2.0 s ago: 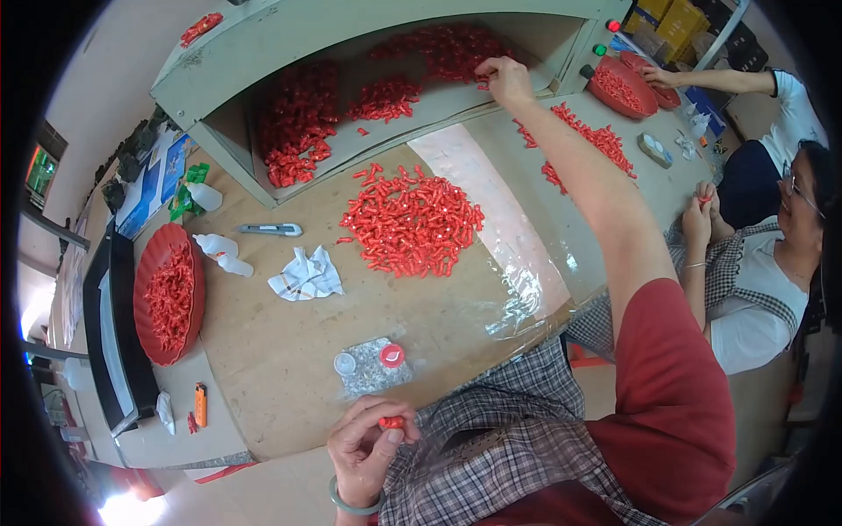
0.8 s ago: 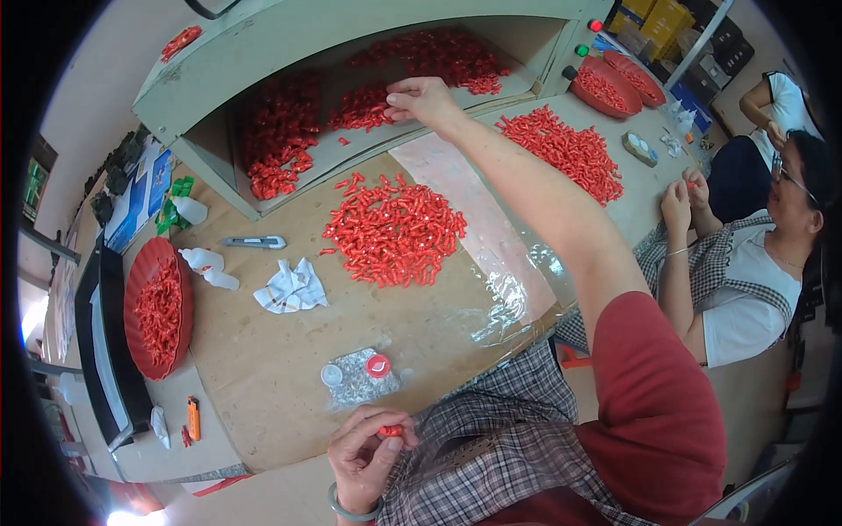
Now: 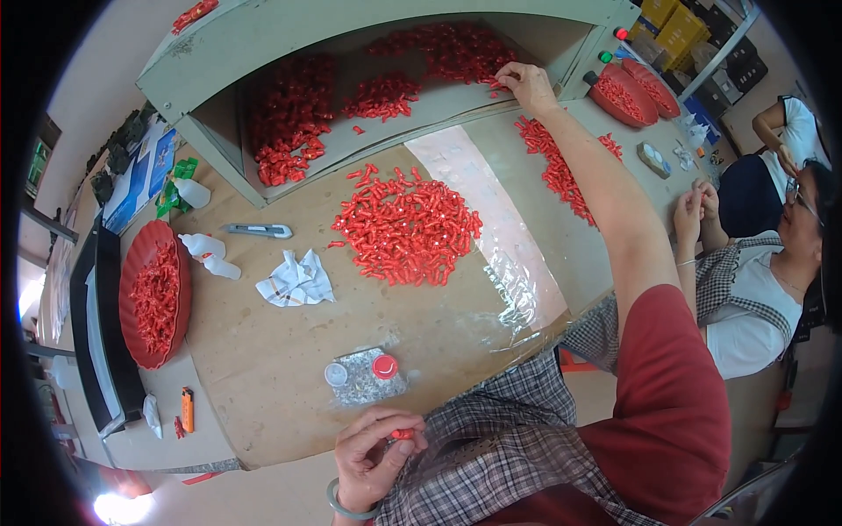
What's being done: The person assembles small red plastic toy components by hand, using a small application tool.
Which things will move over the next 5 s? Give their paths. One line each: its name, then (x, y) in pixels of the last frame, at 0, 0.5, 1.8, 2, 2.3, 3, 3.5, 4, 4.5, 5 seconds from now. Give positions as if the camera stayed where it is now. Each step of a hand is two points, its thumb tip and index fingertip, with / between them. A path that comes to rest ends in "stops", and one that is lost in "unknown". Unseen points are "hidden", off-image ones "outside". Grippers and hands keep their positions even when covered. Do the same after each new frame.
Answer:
red plastic toy figure body: (403, 434) (410, 438) (424, 436) (412, 444) (420, 436) (425, 429) (423, 428) (427, 424) (414, 442) (382, 422)
small red plastic toy limb: (496, 83) (460, 103) (428, 142) (394, 97) hidden hidden hidden hidden hidden hidden
small red plastic toy limb: hidden hidden hidden hidden (483, 80) (470, 87) (414, 110) stops
small red plastic toy limb: hidden hidden hidden hidden hidden hidden hidden (487, 79) (436, 170) (413, 415)
left hand: (411, 440)/(415, 420) (416, 445)/(423, 423) (441, 447)/(445, 427) (425, 454)/(432, 435) (429, 447)/(437, 430) (436, 439)/(443, 423) (431, 439)/(438, 421) (435, 434)/(442, 417) (426, 448)/(430, 433) (395, 421)/(388, 404)
right hand: (500, 78)/(499, 72) (475, 97)/(471, 80) (435, 149)/(433, 139) (399, 100)/(397, 92) (481, 80)/(478, 73) (473, 81)/(467, 82) (517, 76)/(505, 68) (489, 80)/(487, 74) (450, 167)/(432, 165) (417, 410)/(404, 408)

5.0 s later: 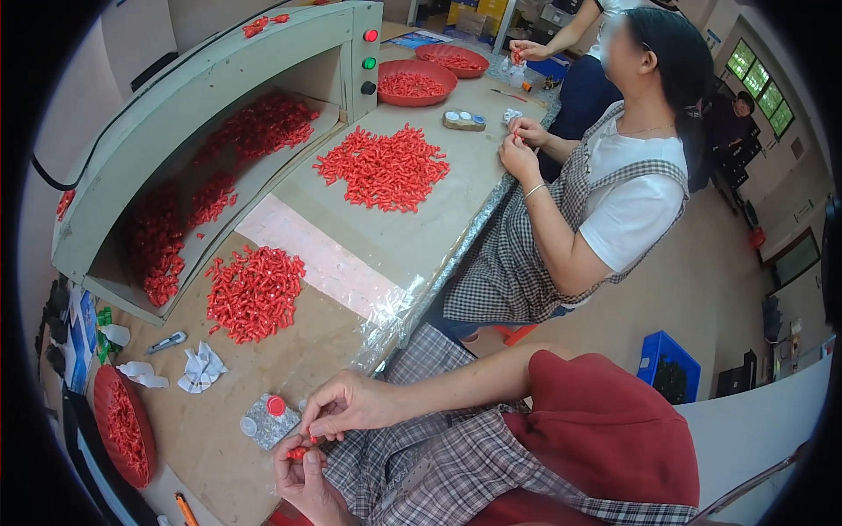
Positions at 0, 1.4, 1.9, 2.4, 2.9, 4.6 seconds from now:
small red plastic toy limb: (312, 438) (321, 444) (322, 443) (310, 417) (287, 391) (286, 392)
left hand: (305, 448)/(297, 437) (324, 450)/(316, 444) (324, 447)/(319, 444) (313, 456)/(298, 439) (309, 456)/(296, 442) (315, 456)/(304, 441)
right hand: (311, 432)/(304, 435) (336, 439)/(316, 433) (332, 440)/(318, 437) (316, 412)/(308, 411) (284, 380)/(293, 384) (277, 387)/(290, 378)

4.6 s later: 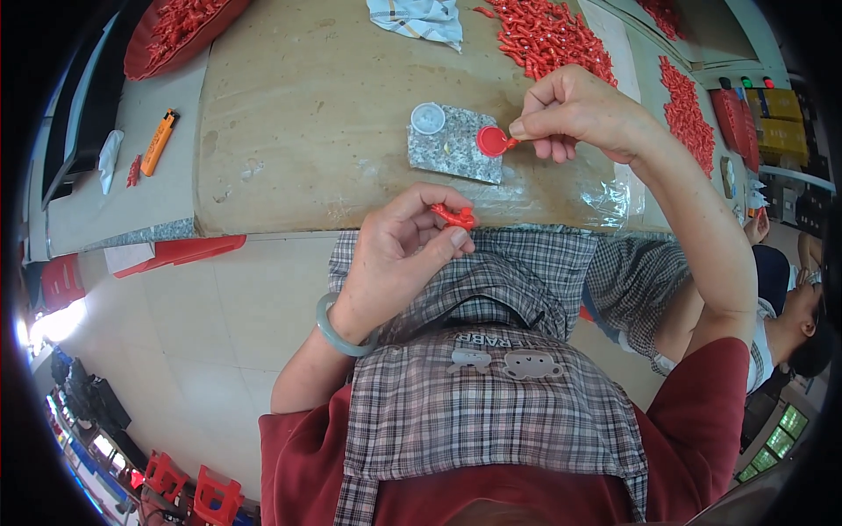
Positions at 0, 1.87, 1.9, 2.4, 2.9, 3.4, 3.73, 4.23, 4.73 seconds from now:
red plastic toy figure body: (459, 218) (486, 221) (486, 222) (491, 223) (497, 225) (498, 233) (502, 236) (495, 233) (493, 231)
small red plastic toy limb: (509, 143) (510, 227) (510, 228) (511, 226) (514, 231) (514, 235) (517, 237) (513, 237) (508, 234)
left hand: (462, 232)/(466, 204) (480, 230)/(488, 203) (480, 231)/(488, 204) (486, 235)/(495, 212) (489, 236)/(499, 212) (495, 240)/(502, 221) (494, 242)/(498, 226) (487, 240)/(490, 224) (484, 237)/(488, 220)
right hand: (510, 129)/(533, 141) (522, 230)/(525, 218) (522, 231)/(525, 217) (521, 229)/(522, 215) (526, 244)/(536, 226) (518, 246)/(532, 234) (512, 243)/(527, 227) (507, 242)/(521, 225) (504, 240)/(516, 225)

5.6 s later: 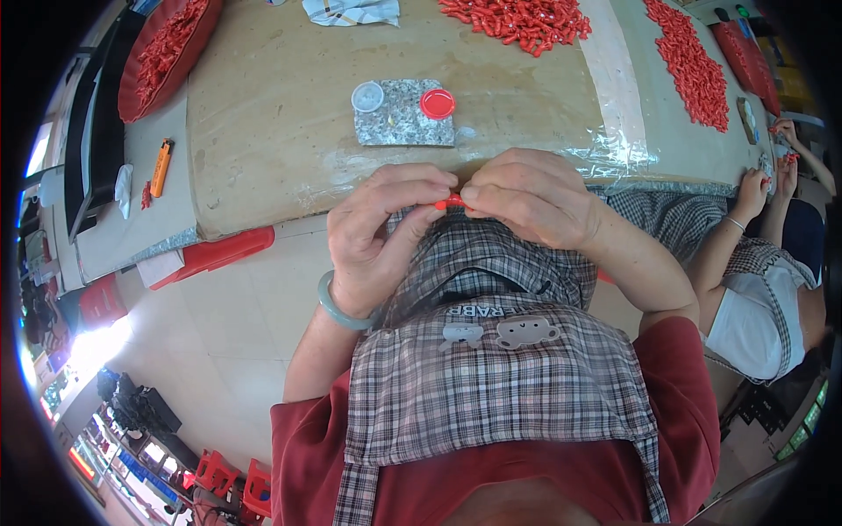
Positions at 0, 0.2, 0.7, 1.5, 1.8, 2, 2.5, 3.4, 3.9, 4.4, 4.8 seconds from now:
red plastic toy figure body: (449, 203) (445, 204) (431, 196) (576, 184) (582, 184) (607, 186) (752, 270) (760, 375) (675, 356) (602, 368) (602, 367)
small red plastic toy limb: (462, 201) (457, 203) (456, 191) (594, 196) (597, 194) (618, 198) (759, 276) (764, 378) (674, 363) hidden hidden
left hand: (441, 207)/(436, 190) (434, 208)/(429, 191) (428, 195)/(422, 185) (578, 202)/(591, 180) (583, 199)/(596, 181) (607, 202)/(617, 179) (745, 288)/(755, 259) (751, 386)/(770, 363) (661, 358)/(680, 339) (589, 377)/(605, 365) (591, 381)/(601, 364)
right hand: (469, 210)/(471, 193) (472, 217)/(469, 199) (462, 194)/(466, 177) (606, 146)/(611, 137) (612, 134)/(616, 127) (604, 135)/(611, 127) (671, 240)/(682, 224) (724, 392)/(749, 399) (672, 372)/(689, 374) (600, 389)/(612, 388) (596, 386)/(607, 381)

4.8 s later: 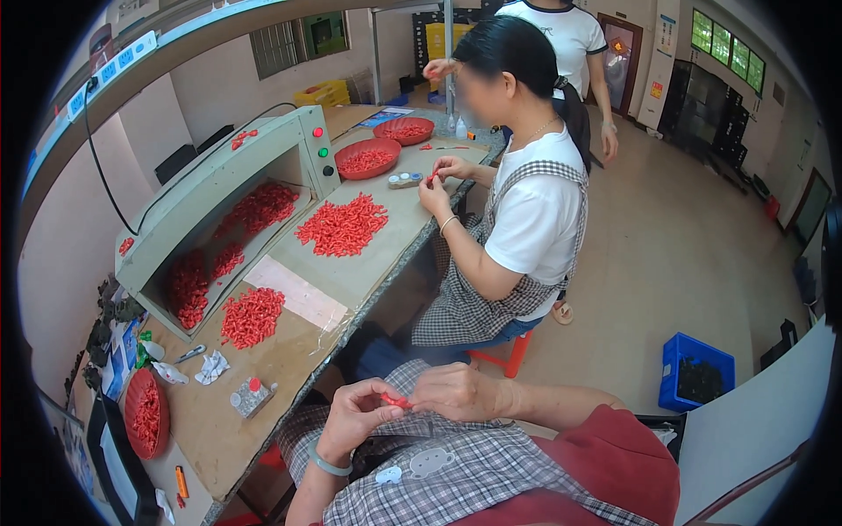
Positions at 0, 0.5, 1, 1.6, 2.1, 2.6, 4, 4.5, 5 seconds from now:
red plastic toy figure body: (395, 401) (385, 369) (386, 378) (395, 374) (371, 367) (376, 372) (322, 353) (409, 271) (363, 272)
small red plastic toy limb: hidden hidden (397, 364) (396, 362) (362, 354) (365, 362) (319, 342) (413, 257) (364, 262)
thin applicator stick: hidden hidden hidden (418, 373) (388, 366) (386, 370) hidden (419, 267) hidden
left hand: (404, 413)/(400, 400) (385, 379)/(389, 360) (385, 388)/(381, 362) (392, 384)/(387, 370) (373, 377)/(358, 366) (381, 384)/(365, 374) (326, 361)/(311, 353) (409, 278)/(401, 264) (364, 277)/(357, 268)
right hand: (419, 411)/(419, 401) (408, 370)/(407, 362) (401, 368)/(392, 352) (401, 358)/(394, 349) (403, 371)/(395, 357) (392, 382)/(390, 371) (375, 358)/(365, 342) (428, 283)/(421, 268) (386, 297)/(378, 280)

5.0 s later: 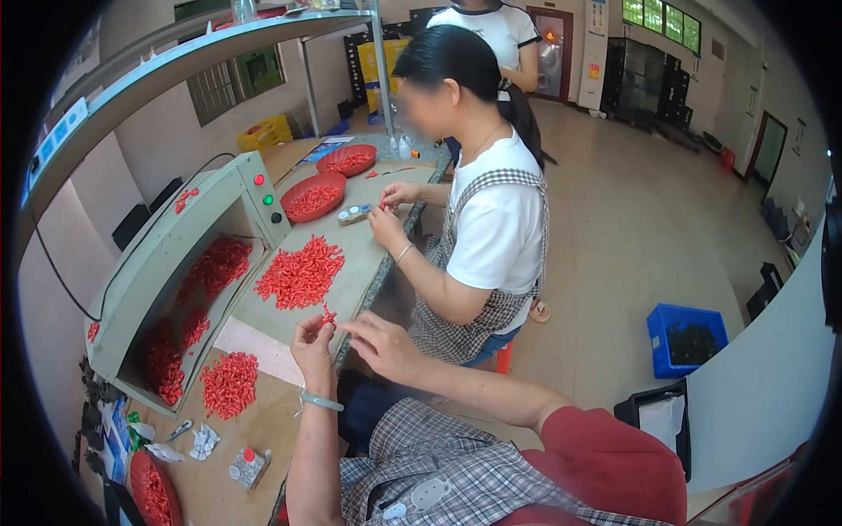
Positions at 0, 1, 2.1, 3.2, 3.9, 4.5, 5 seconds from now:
red plastic toy figure body: (326, 318) (332, 319) (353, 322) (357, 386) (259, 489) hidden hidden
small red plastic toy limb: (325, 308) (333, 309) (351, 313) (355, 375) (251, 482) hidden hidden
thin applicator stick: hidden hidden hidden hidden hidden (286, 412) (242, 379)
left hand: (328, 323)/(319, 316) (328, 321)/(324, 313) (350, 327)/(346, 315) (349, 392)/(349, 379) (260, 495)/(252, 487) (159, 495)/(144, 486) (186, 381)/(185, 372)
right hand: (354, 342)/(342, 326) (352, 319)/(342, 306) (394, 425)/(387, 423) (395, 425)/(388, 424) (334, 420)/(322, 421) (289, 408)/(279, 408) (251, 374)/(238, 374)

